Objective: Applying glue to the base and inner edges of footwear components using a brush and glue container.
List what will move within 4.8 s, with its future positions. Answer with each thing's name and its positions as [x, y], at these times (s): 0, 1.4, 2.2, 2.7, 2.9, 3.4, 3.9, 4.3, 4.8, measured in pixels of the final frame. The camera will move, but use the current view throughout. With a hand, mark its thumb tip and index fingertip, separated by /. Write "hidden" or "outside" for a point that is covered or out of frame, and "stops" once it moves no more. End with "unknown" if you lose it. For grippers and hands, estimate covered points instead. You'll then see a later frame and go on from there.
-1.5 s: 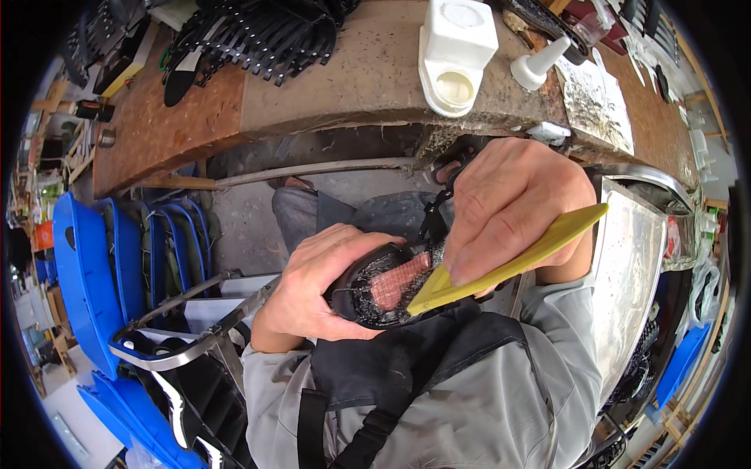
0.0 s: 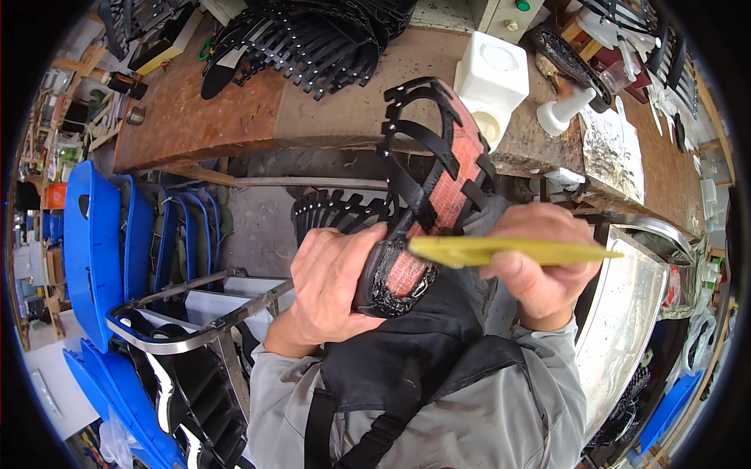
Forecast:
black strappy sandal with pink sole: [437, 205] [408, 300] [415, 272] [418, 233] [414, 203] [425, 152] [423, 167] [376, 198] [352, 260]
yellow glue brush: [510, 251] [496, 310] [550, 289] [561, 186] [561, 182] [526, 199] [523, 210] [541, 216] [440, 200]
left hand: [403, 288]/[377, 227] [392, 346]/[403, 268] [373, 326]/[374, 242] [361, 281]/[361, 203] [357, 255]/[345, 177] [362, 219]/[328, 136] [355, 247]/[384, 208] [384, 240]/[386, 233] [386, 300]/[373, 291]
right hand: [494, 252]/[496, 231] [468, 338]/[454, 314] [539, 307]/[534, 281] [564, 183]/[556, 173] [560, 153]/[548, 165] [522, 163]/[517, 176] [522, 175]/[521, 202] [545, 193]/[528, 208] [424, 219]/[412, 203]

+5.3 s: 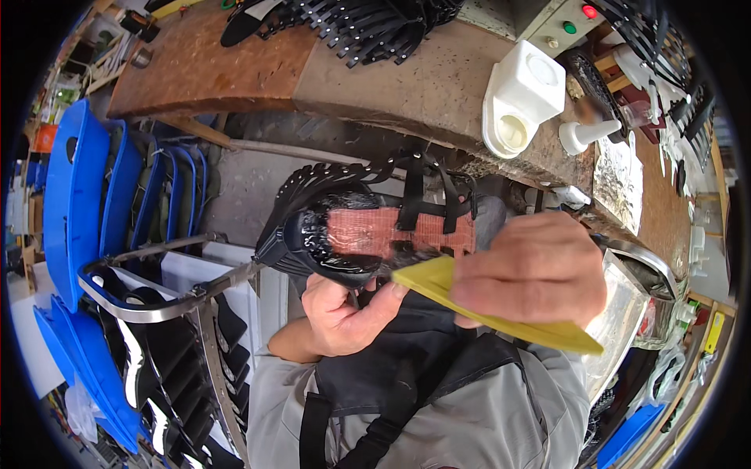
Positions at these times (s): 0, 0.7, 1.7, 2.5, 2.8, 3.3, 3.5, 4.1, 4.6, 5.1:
black strappy sandal with pink sole: [381, 232] [382, 231] [404, 259] [388, 217] [385, 192] [403, 131] [383, 161] [382, 217] [365, 243] [358, 237]
yellow glue brush: [493, 305] [551, 236] [499, 184] [602, 216] [501, 226] [500, 197] [493, 201] [547, 245] [541, 324] [552, 294]
left hand: [402, 286]/[387, 271] [392, 283]/[387, 267] [410, 311]/[408, 286] [393, 269]/[385, 248] [379, 241]/[376, 225] [343, 249]/[363, 202] [357, 234]/[420, 189] [432, 258]/[447, 242] [414, 281]/[421, 258] [402, 272]/[423, 249]
right hand: [473, 319]/[470, 294] [532, 288]/[528, 254] [489, 221]/[471, 205] [617, 205]/[601, 196] [502, 200]/[486, 200] [507, 159]/[497, 170] [496, 166]/[486, 178] [545, 257]/[534, 228] [527, 322]/[523, 320] [524, 336]/[521, 327]

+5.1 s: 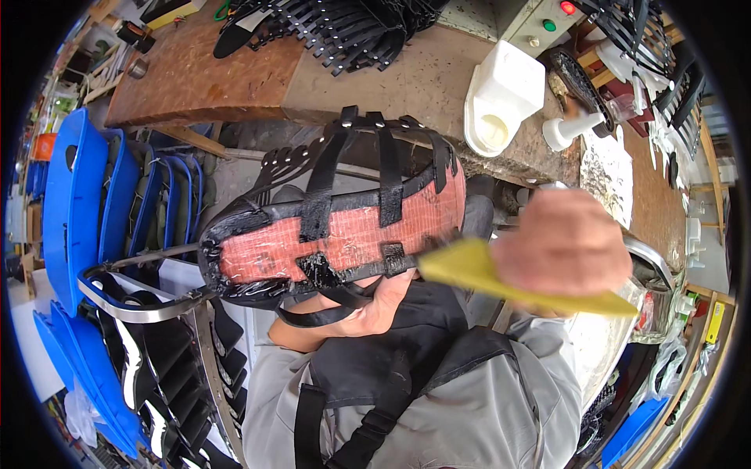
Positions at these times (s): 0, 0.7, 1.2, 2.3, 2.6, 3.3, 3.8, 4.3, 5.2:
black strappy sandal with pink sole: [340, 234] [350, 179] [326, 171] [334, 222] [334, 226] [323, 211] [321, 221] [329, 227] [342, 230]
yellow glue brush: [522, 279] [549, 158] [512, 147] [507, 249] [516, 256] [499, 227] [492, 287] [499, 327] [542, 268]
left hand: [383, 268]/[403, 244] [357, 246]/[338, 208] [361, 210]/[342, 181] [393, 319]/[399, 297] [425, 366]/[431, 342] [385, 267]/[376, 236] [374, 305]/[342, 244] [362, 294]/[327, 228] [407, 295]/[394, 254]
right hand: [497, 322]/[491, 312] [555, 152]/[546, 137] [505, 145]/[503, 141] [481, 270]/[485, 235] [521, 285]/[515, 258] [481, 236]/[477, 213] [484, 314]/[483, 279] [489, 346]/[486, 323] [540, 287]/[541, 263]

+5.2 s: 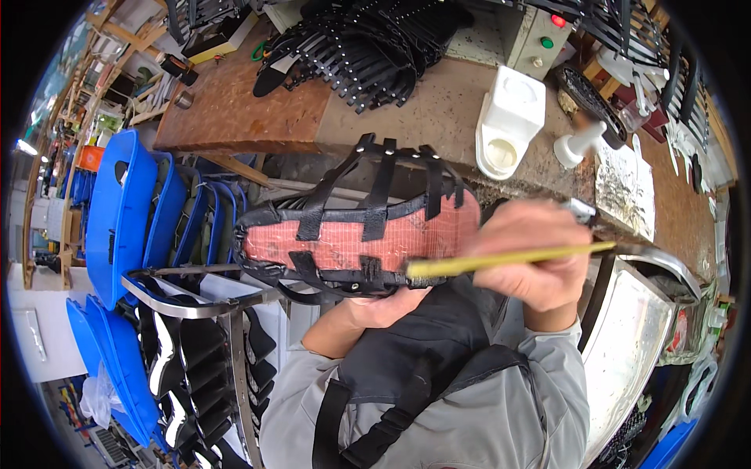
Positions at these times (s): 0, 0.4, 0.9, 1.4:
black strappy sandal with pink sole: [356, 238] [374, 117] outside hidden
yellow glue brush: [507, 258] [528, 131] hidden hidden
left hand: [411, 297]/[396, 258] [431, 166]/[422, 112] [228, 50]/outside unknown
right hand: [507, 275]/[504, 253] [525, 108]/[505, 115] unknown

